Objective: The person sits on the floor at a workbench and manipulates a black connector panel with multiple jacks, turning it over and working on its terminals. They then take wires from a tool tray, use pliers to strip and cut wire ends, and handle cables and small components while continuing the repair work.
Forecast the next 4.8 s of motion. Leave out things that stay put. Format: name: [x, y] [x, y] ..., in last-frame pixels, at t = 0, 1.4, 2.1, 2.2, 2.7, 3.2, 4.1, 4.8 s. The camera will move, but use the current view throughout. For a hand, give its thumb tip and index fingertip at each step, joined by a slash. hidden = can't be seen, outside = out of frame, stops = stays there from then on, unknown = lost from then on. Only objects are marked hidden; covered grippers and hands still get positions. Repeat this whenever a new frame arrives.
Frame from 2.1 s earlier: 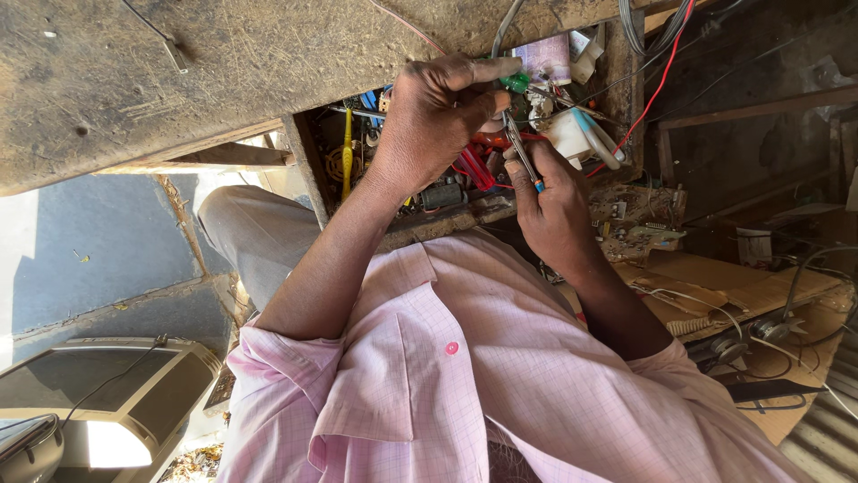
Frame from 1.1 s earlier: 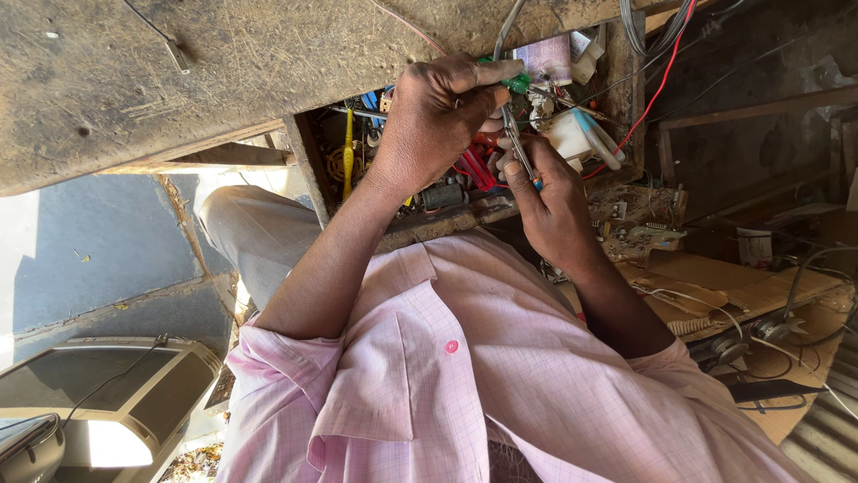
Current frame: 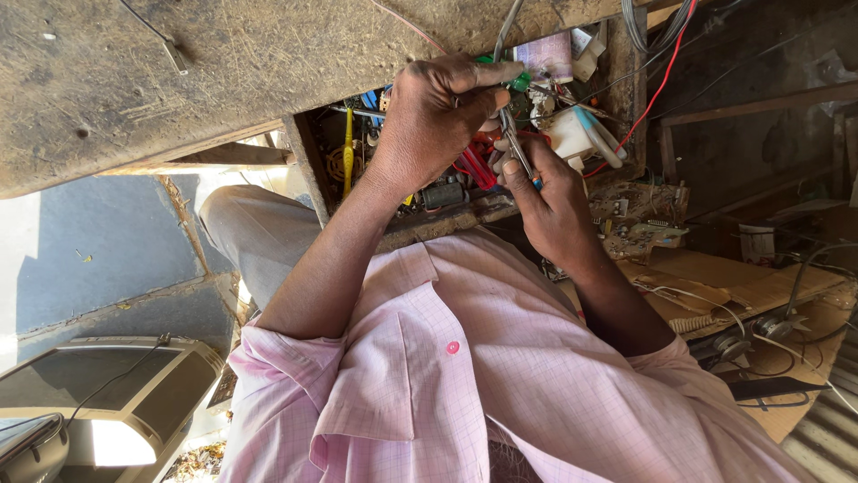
wire stripper pliers with blue and orange handles: [517, 146] [519, 142] [546, 151] [584, 136] [572, 123] [593, 83] [605, 77] [613, 80]
dark grey power cord with plug: [504, 31] [502, 27] [502, 10] [504, 9] [512, 18] [529, 20] [537, 21] [541, 13]
left hand: [501, 92]/[518, 73] [495, 86]/[512, 62] [484, 75]/[496, 49] [486, 80]/[494, 46] [525, 153]/[512, 49] [505, 112]/[516, 75] [506, 87]/[504, 84] [513, 83]/[515, 84]
right hand: [506, 162]/[500, 147] [507, 160]/[508, 149] [523, 161]/[533, 142] [528, 149]/[550, 127] [520, 114]/[544, 99] [526, 100]/[553, 74] [533, 88]/[564, 62] [537, 80]/[576, 68]

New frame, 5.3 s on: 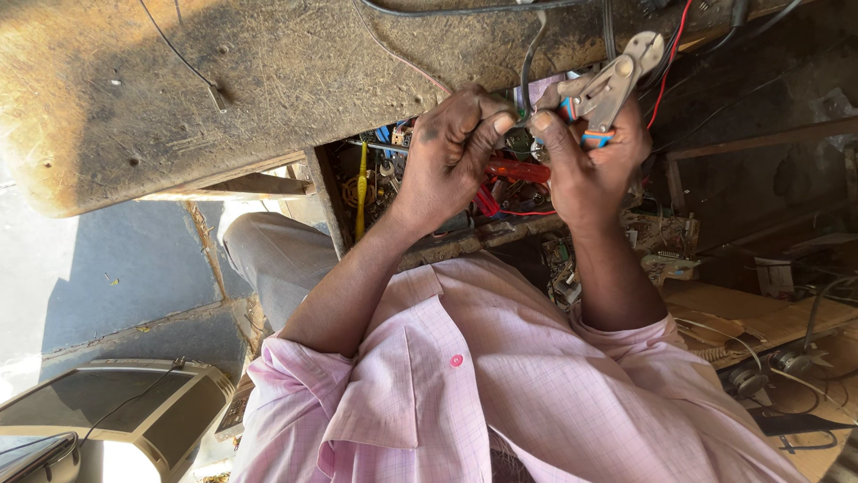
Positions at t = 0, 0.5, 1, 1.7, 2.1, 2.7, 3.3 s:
wire stripper pliers with blue and orange handles: [610, 86] [617, 82] [590, 95] [585, 88] [579, 110] [590, 150] [544, 193]
dark grey power cord with plug: [530, 58] [535, 59] [536, 61] [526, 61] [529, 67] [537, 57] [441, 81]
left hand: [510, 120]/[505, 127] [523, 148]/[512, 112] [499, 136]/[510, 102] [498, 119]/[476, 144] [504, 114]/[513, 109] [529, 102]/[535, 88] [442, 63]/[446, 69]
right hand: [540, 113]/[569, 92] [545, 117]/[573, 92] [517, 124]/[549, 100] [527, 123]/[549, 106] [528, 125]/[552, 109] [561, 157]/[571, 139] [530, 189]/[544, 154]

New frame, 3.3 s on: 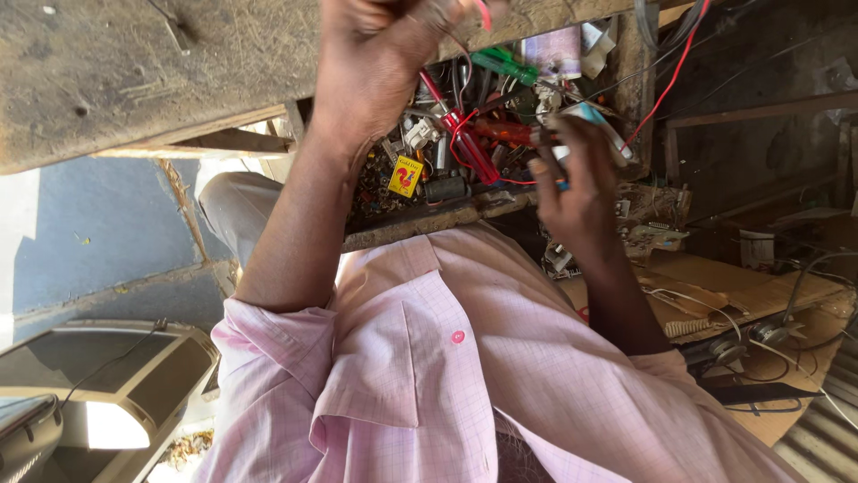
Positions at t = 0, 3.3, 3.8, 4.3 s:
wire stripper pliers with blue and orange handles: [552, 161] [506, 163] [506, 163] [489, 155]
dark grey power cord with plug: [453, 24] [118, 40] [121, 170] [128, 149]
left hand: [455, 2]/[460, 9] [202, 125]/[181, 88] [301, 75]/[300, 64] [303, 41]/[299, 51]

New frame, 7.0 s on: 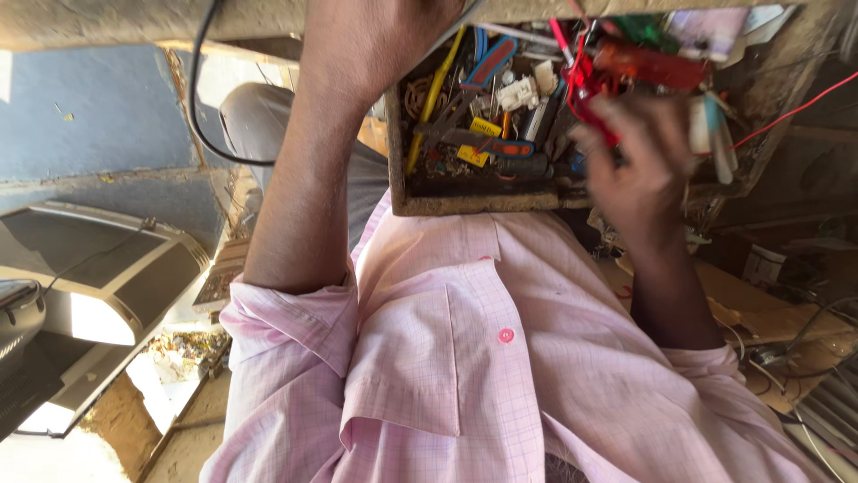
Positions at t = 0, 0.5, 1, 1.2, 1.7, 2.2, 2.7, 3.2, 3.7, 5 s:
dark grey power cord with plug: hidden [209, 31] [212, 37] outside outside outside outside outside stops
right hand: [575, 133]/[592, 107] [488, 161]/[481, 125] [480, 97]/[470, 72] [467, 81]/[460, 55] [496, 89]/[475, 72] outside outside outside outside outside

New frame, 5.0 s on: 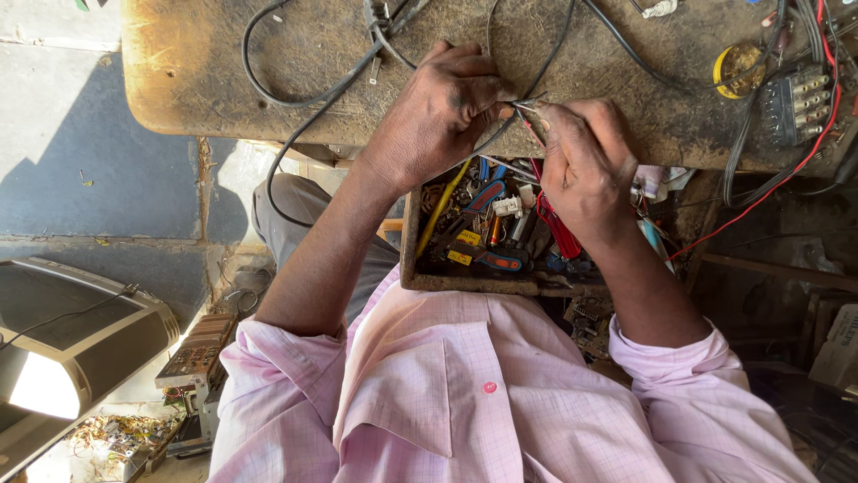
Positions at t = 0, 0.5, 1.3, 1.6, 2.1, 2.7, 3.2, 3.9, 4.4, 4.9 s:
dark grey power cord with plug: [338, 91] [334, 87] [340, 88] [344, 89] [333, 85] [339, 73] [345, 72] [394, 133] [374, 144] [357, 137]
left hand: [507, 116]/[508, 95] [502, 112]/[502, 98] [508, 119]/[506, 102] [513, 135]/[510, 117] [505, 138]/[504, 128] [503, 130]/[502, 107] [517, 114]/[511, 65] [537, 215]/[549, 165] [507, 201]/[539, 149] [510, 194]/[544, 154]
right hand: [553, 120]/[547, 109] [539, 115]/[534, 106] [553, 121]/[556, 115] [552, 126]/[554, 128] [535, 132]/[541, 131] [526, 131]/[532, 129] [523, 103]/[529, 103] outside/[830, 64] [598, 187]/[609, 160] [565, 169]/[578, 168]

